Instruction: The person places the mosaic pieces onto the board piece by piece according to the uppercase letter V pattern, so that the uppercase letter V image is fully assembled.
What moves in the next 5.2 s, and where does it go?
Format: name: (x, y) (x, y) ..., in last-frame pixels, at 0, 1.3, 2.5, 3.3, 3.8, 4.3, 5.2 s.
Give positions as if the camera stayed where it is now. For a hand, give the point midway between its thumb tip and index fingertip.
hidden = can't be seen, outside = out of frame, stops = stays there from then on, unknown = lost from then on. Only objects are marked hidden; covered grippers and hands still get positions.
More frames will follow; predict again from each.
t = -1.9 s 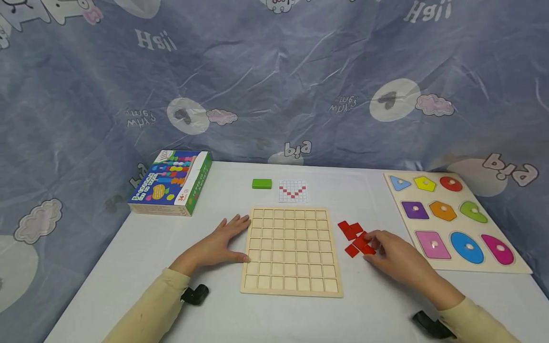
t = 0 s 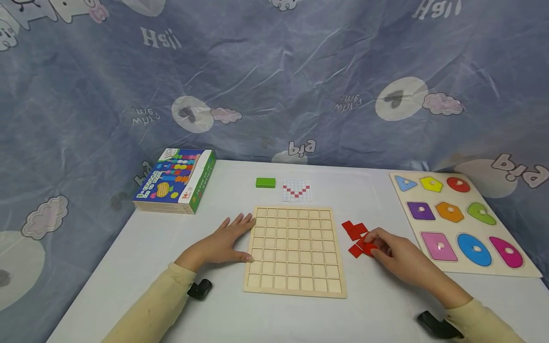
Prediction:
red square mosaic tile: (369, 248) (329, 248) (299, 265) (293, 269) stops
right hand: (374, 249) (335, 248) (304, 266) (301, 271) (298, 271) (298, 271) (303, 269)

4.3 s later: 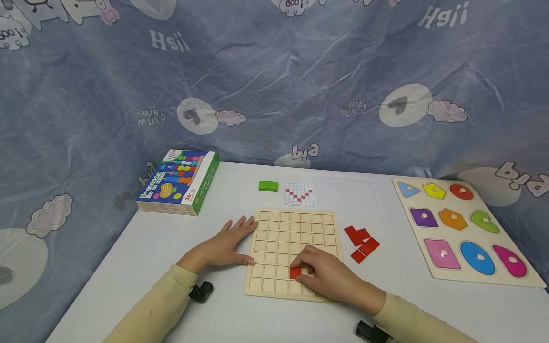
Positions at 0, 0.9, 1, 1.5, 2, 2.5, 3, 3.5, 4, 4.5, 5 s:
right hand: (301, 275) (306, 273) (306, 273) (321, 267) (344, 258) (360, 255) stops

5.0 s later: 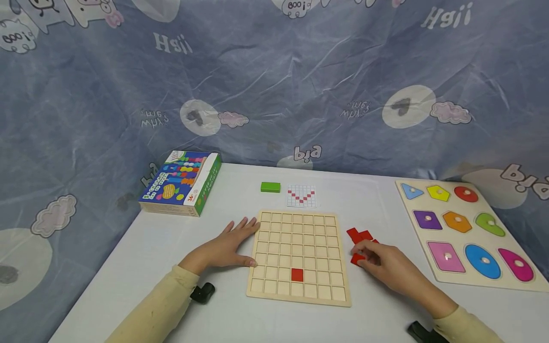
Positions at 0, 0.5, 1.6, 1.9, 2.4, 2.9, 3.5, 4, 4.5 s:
red square mosaic tile: (357, 258) (352, 255) (326, 256) (315, 257) (299, 260) (290, 260) (284, 260) stops
right hand: (361, 261) (358, 255) (332, 255) (322, 257) (305, 259) (296, 260) (291, 262) stops

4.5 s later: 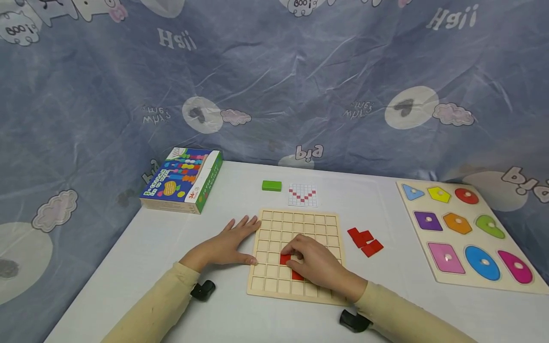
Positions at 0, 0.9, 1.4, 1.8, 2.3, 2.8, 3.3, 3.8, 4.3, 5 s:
right hand: (291, 260) (300, 257) (318, 254) (338, 252) (362, 249) (375, 250) (372, 252) stops

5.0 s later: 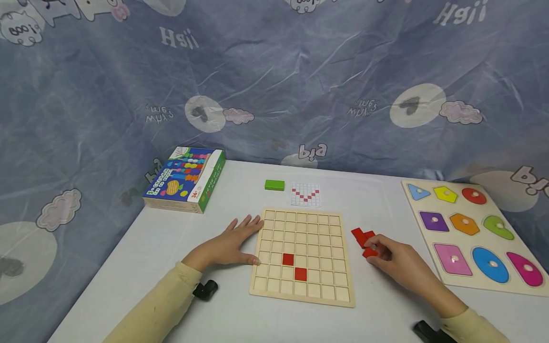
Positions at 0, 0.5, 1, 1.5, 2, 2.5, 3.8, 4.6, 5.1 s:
red square mosaic tile: (370, 252) (363, 251) (354, 249) (338, 247) (327, 247) (316, 248) (290, 246) (281, 246) (277, 245)
right hand: (373, 255) (369, 250) (361, 247) (346, 247) (334, 248) (323, 248) (296, 245) (286, 245) (283, 246)

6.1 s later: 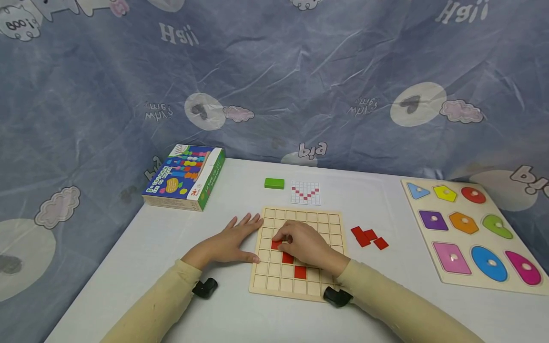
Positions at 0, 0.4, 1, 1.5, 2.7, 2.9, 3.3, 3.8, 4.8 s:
right hand: (281, 245) (282, 245) (283, 243) (289, 243) (347, 243) (358, 242) (366, 242) stops

